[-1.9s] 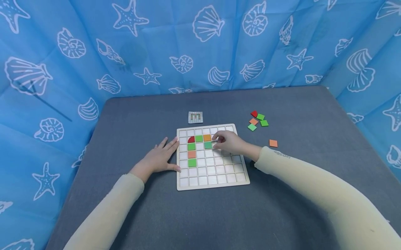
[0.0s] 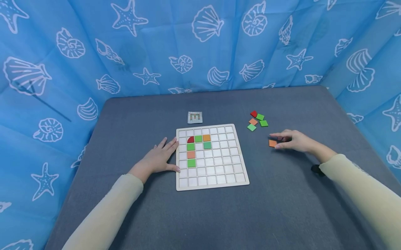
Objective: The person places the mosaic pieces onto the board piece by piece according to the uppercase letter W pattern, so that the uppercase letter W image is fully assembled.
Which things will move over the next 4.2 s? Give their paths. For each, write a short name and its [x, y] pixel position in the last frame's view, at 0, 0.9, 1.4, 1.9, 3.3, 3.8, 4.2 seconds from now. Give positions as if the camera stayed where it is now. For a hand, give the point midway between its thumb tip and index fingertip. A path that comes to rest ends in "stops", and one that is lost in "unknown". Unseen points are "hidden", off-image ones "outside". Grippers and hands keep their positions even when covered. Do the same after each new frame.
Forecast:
orange square tile: [273, 143] [273, 143] [275, 142] [273, 135] [242, 136] [230, 144] [221, 149]
right hand: [276, 140] [276, 144] [278, 143] [277, 136] [247, 136] [235, 145] [225, 151]

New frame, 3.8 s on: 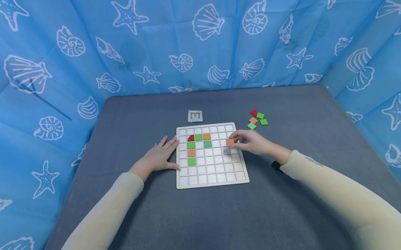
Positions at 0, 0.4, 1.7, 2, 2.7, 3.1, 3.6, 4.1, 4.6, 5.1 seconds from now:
orange square tile: [230, 142] [221, 148] [213, 151] [212, 151] [211, 151] stops
right hand: [235, 143] [225, 149] [217, 152] [216, 152] [215, 152] [213, 152] [212, 153] [212, 152] [212, 151] [220, 148]

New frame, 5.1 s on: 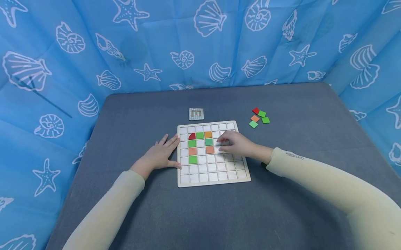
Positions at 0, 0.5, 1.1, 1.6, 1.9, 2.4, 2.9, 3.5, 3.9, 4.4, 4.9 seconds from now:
red quarter-circle tile: [256, 110] [256, 110] [256, 110] [256, 110] [256, 110] [255, 110] [256, 109] [259, 105] [256, 109] [248, 118] [241, 124]
right hand: [222, 147] [242, 139] [255, 128] [260, 118] [260, 113] [260, 109] [259, 110] [262, 105] [259, 108] [252, 117] [244, 123]

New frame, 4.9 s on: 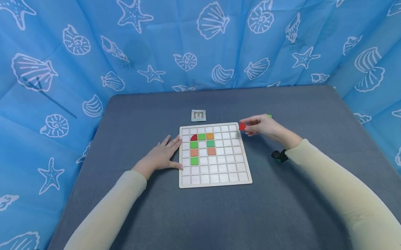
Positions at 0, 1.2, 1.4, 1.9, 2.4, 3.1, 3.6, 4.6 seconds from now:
red quarter-circle tile: [242, 126] [252, 134] [255, 138] stops
right hand: [246, 125] [255, 132] [258, 135] [260, 131] [270, 123] [261, 127] [260, 127] [261, 121]

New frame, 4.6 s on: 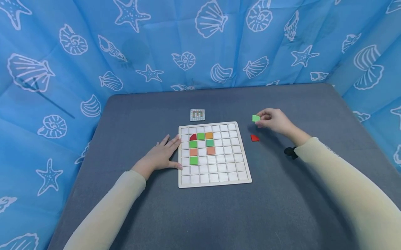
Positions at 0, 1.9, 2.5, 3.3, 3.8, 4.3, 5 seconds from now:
light green square tile: [256, 118] [218, 134] stops
right hand: [260, 120] [221, 136] [237, 130] [257, 140] [258, 139] [256, 141] [252, 133]

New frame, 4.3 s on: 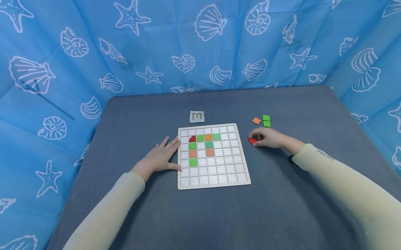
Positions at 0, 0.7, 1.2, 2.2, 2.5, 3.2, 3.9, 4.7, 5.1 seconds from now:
red quarter-circle tile: [252, 141] [248, 137] [240, 134] [229, 135] [227, 135] [225, 136] stops
right hand: [255, 143] [251, 135] [244, 132] [232, 133] [231, 133] [228, 134] [232, 133] [267, 125] [272, 124]

